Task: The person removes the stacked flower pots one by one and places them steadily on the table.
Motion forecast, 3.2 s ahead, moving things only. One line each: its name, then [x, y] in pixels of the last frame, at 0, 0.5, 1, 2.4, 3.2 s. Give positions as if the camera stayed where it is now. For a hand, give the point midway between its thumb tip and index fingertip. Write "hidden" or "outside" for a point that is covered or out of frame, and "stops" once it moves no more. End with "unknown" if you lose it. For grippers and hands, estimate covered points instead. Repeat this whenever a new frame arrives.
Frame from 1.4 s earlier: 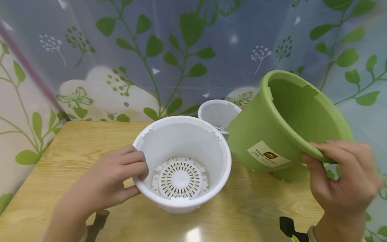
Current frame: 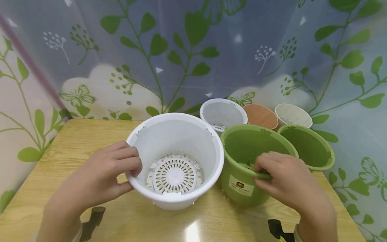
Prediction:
large white plastic flower pot: [175, 161] [175, 160] [176, 160] [181, 155] [181, 155]
left hand: [137, 176] [138, 175] [140, 175] [157, 176] [156, 175]
right hand: [255, 173] [251, 181] [248, 178] [244, 178] [241, 178]

